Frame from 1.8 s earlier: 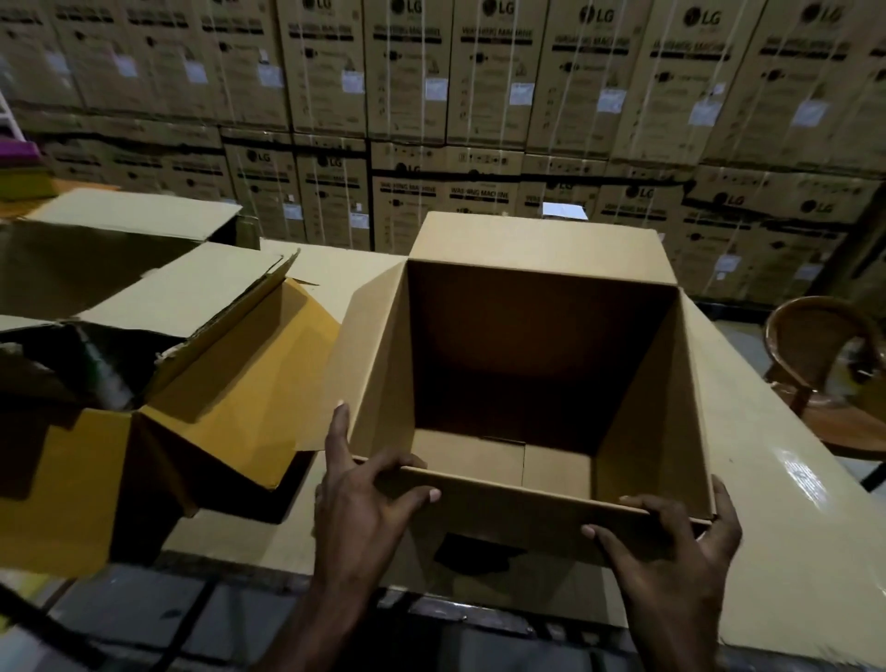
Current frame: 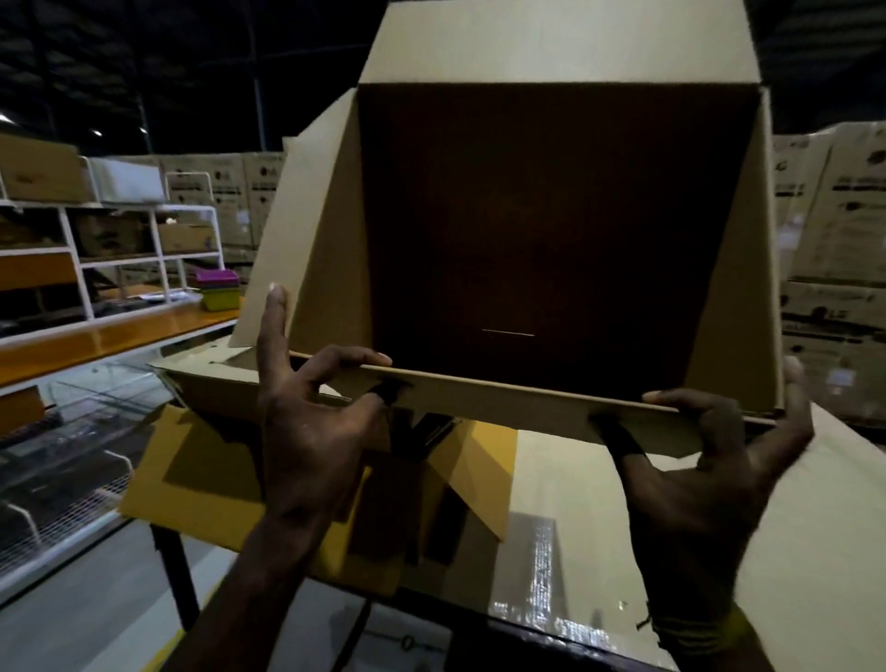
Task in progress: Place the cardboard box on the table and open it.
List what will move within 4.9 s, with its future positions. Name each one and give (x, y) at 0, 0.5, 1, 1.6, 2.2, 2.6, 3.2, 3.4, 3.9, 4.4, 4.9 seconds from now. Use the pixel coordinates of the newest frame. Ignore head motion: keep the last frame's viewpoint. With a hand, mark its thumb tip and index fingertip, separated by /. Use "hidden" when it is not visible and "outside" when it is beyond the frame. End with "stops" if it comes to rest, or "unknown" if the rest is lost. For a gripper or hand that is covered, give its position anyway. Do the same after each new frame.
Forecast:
large plain brown cardboard box: (533, 242) (392, 232) (356, 238) (384, 270) (395, 311) (390, 311) (394, 332) (390, 361) (390, 383) (390, 385) (391, 368)
right hand: (617, 608)/(666, 592) (400, 364)/(410, 332) (330, 342)/(339, 314) (271, 343)/(280, 317) (280, 348)/(315, 323) (284, 316)/(312, 323) (312, 319)/(339, 315) (320, 343)/(345, 343) (325, 361)/(350, 362) (306, 378)/(336, 363) (307, 397)/(327, 380)

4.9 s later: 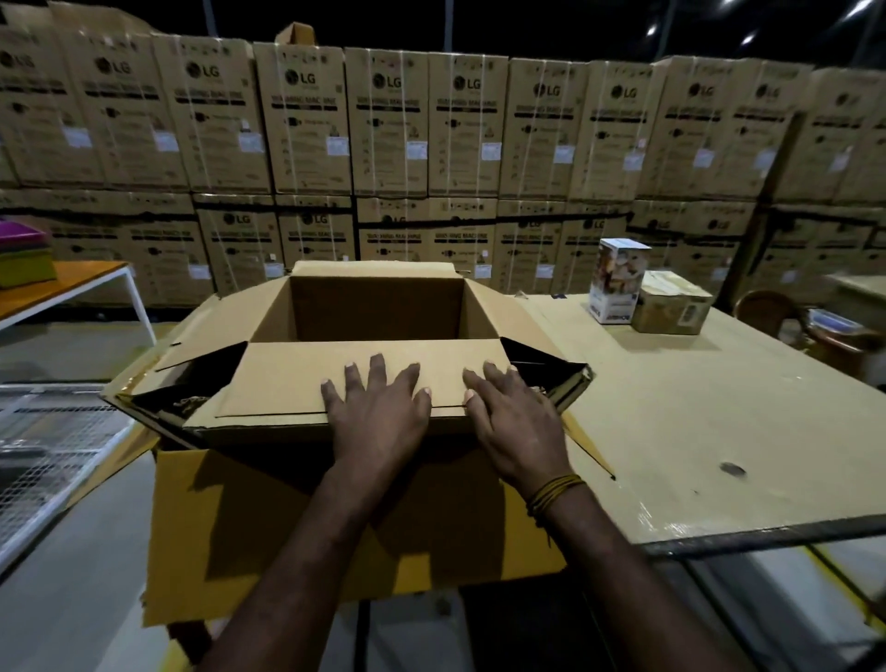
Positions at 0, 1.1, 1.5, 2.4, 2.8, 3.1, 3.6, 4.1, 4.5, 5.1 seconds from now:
small white-topped cardboard box: (673, 303) (673, 303) (673, 303) (673, 303) (673, 303) (673, 303) (678, 298) (723, 335) (746, 375) (759, 392)
left hand: (430, 383)/(414, 352) (770, 482)/(731, 437) (745, 430)/(718, 397) (718, 352)/(703, 329) (707, 326)/(694, 307) (683, 311)/(672, 294) (689, 303)/(673, 297) (735, 346)/(723, 338) (810, 412)/(781, 392) (773, 393)/(746, 388)
right hand: (473, 392)/(470, 364) (794, 488)/(784, 449) (764, 433)/(756, 407) (741, 349)/(738, 329) (725, 324)/(723, 309) (702, 310)/(703, 295) (701, 308)/(706, 298) (754, 348)/(759, 338) (803, 393)/(795, 375) (798, 421)/(796, 393)

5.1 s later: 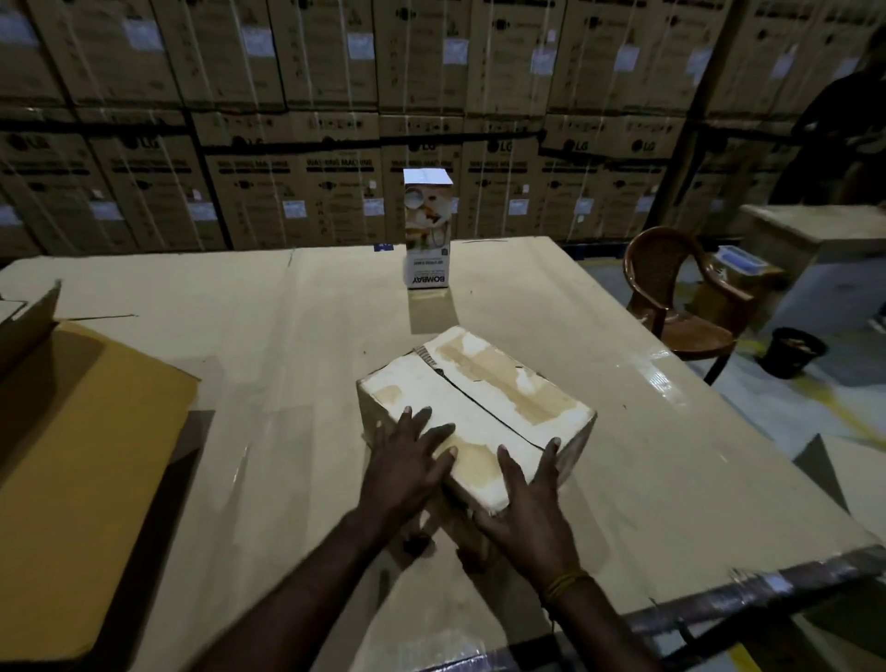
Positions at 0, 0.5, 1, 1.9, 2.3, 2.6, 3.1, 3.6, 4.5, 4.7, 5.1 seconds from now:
small white-topped cardboard box: (475, 430) (456, 453) (453, 458) (452, 452) (439, 433) (448, 417) (449, 439) (448, 422) (459, 419) (465, 431) (470, 454)
left hand: (453, 451)/(449, 427) (506, 517)/(483, 503) (514, 470)/(494, 476) (507, 447)/(482, 433) (490, 426)/(473, 382) (448, 380)/(425, 342) (427, 381)/(410, 365) (437, 382)/(421, 361) (465, 432)/(434, 398) (458, 454)/(452, 435) (497, 566)/(472, 497)
right hand: (464, 508)/(503, 441) (533, 513)/(528, 437) (520, 462)/(512, 417) (523, 422)/(518, 413) (491, 407)/(510, 347) (479, 384)/(494, 332) (474, 381)/(479, 346) (469, 403)/(472, 365) (484, 446)/(486, 383) (517, 444)/(506, 415) (536, 561)/(513, 505)

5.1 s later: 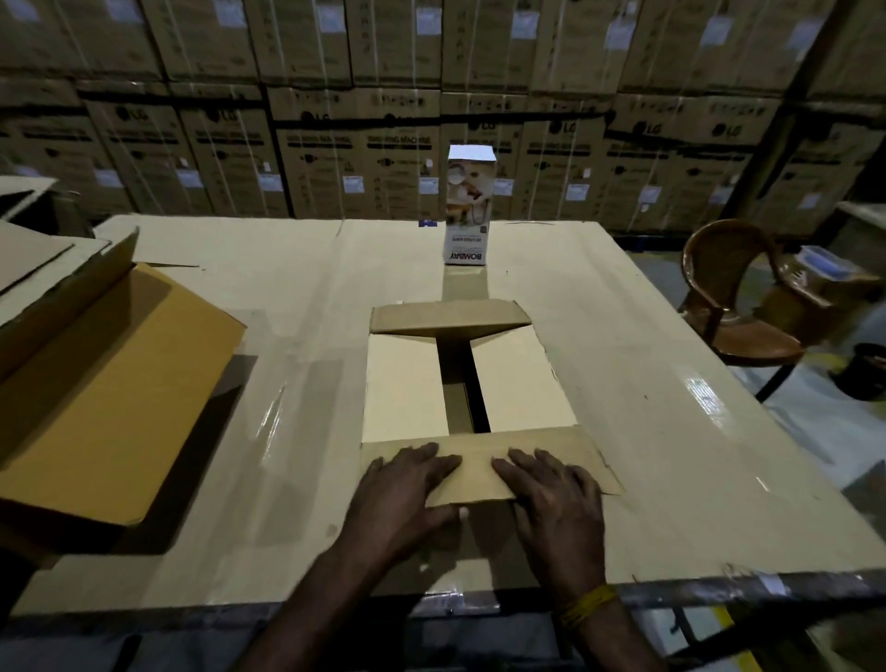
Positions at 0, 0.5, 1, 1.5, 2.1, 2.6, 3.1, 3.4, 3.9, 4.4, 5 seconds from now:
small white-topped cardboard box: (468, 413) (470, 408) (467, 386) (468, 399) (460, 399) (462, 392) (466, 392) (465, 395) (463, 397) (467, 393) (481, 379)
left hand: (469, 505)/(458, 446) (459, 486)/(446, 416) (452, 463)/(452, 435) (454, 412)/(453, 388) (483, 392)/(482, 339) (522, 383)/(515, 316) (527, 391)/(557, 342) (527, 401)/(557, 359) (532, 398)/(551, 363) (451, 410)/(419, 383) (436, 390)/(404, 365)
right hand: (513, 513)/(497, 459) (465, 498)/(485, 424) (489, 452)/(485, 431) (473, 411)/(496, 360) (501, 436)/(496, 368) (538, 400)/(558, 335) (553, 406)/(583, 361) (553, 408)/(570, 386) (548, 401)/(557, 375) (467, 413)/(451, 361) (418, 395)/(408, 332)

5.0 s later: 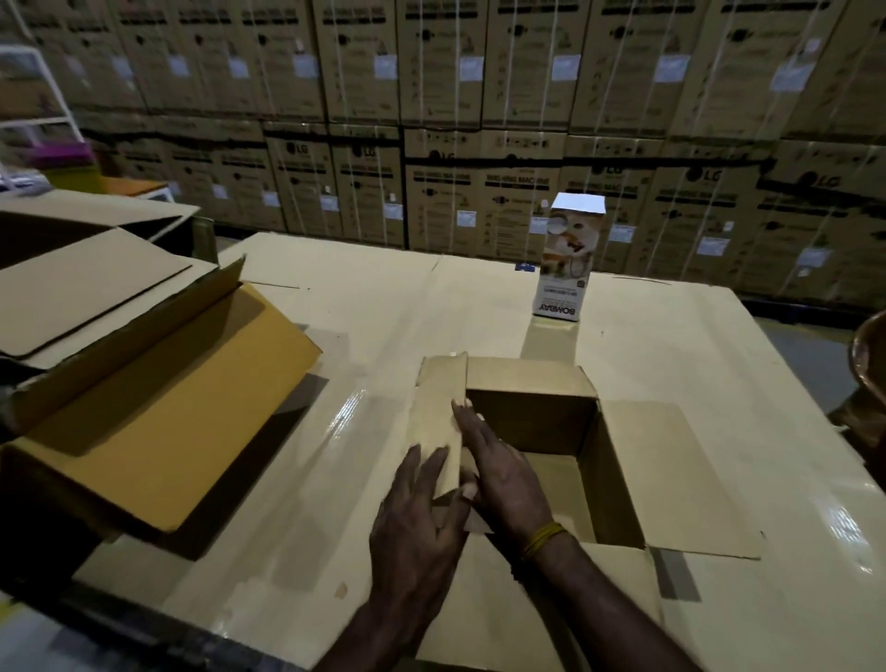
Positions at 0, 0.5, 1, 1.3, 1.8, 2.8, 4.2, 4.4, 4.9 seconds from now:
small white-topped cardboard box: (526, 478) (503, 484) (501, 486) (505, 487) (513, 487) (514, 478) (101, 611) outside outside
left hand: (463, 484)/(440, 440) (381, 483)/(335, 426) (367, 494)/(352, 470) (411, 508)/(402, 470) (457, 533)/(444, 486) (458, 559)/(447, 535) outside outside outside
right hand: (454, 474)/(454, 402) (387, 517)/(379, 451) (384, 553)/(381, 475) (396, 553)/(398, 472) (440, 551)/(462, 484) (548, 584)/(571, 548) outside outside outside

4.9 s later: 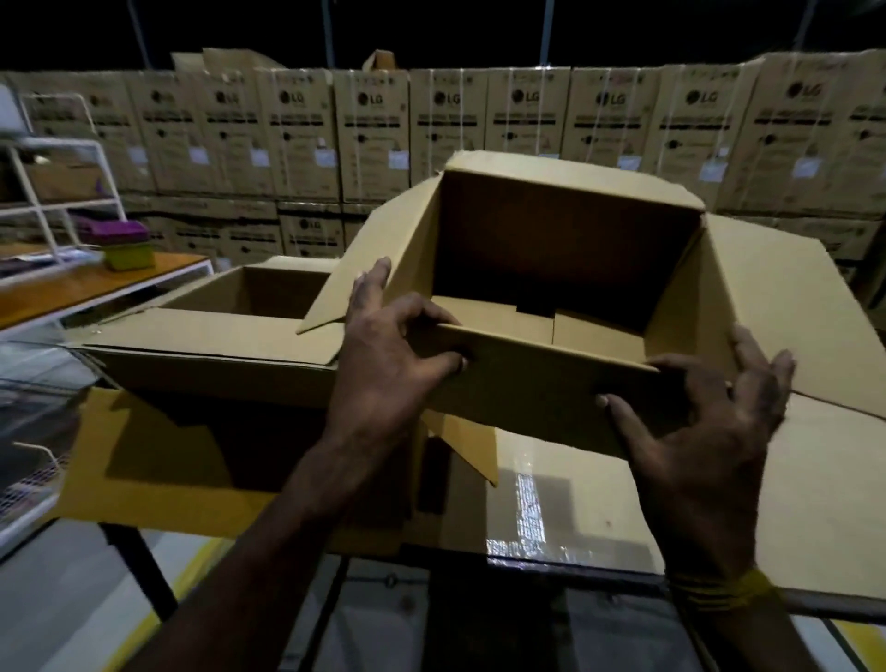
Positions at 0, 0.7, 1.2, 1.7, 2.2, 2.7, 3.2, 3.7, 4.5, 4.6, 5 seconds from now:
small white-topped cardboard box: (554, 298) (281, 230) (290, 288) (297, 309) (286, 302) (293, 292) (296, 301) (303, 314) (313, 311) stops
left hand: (468, 358)/(458, 317) (191, 254)/(172, 226) (217, 261)/(215, 251) (237, 300)/(223, 310) (220, 343)/(256, 318) (244, 308)/(250, 305) (251, 313)/(258, 324) (251, 312)/(253, 334) (375, 347)/(379, 317) (416, 354)/(417, 320) (568, 409)/(562, 371)
right hand: (608, 399)/(649, 363) (275, 255)/(297, 232) (288, 278)/(313, 258) (292, 313)/(312, 319) (267, 337)/(276, 314) (294, 310)/(297, 301) (298, 320)/(308, 328) (303, 321)/(322, 329) (385, 345)/(387, 328) (425, 358)/(427, 339) (586, 414)/(587, 386)

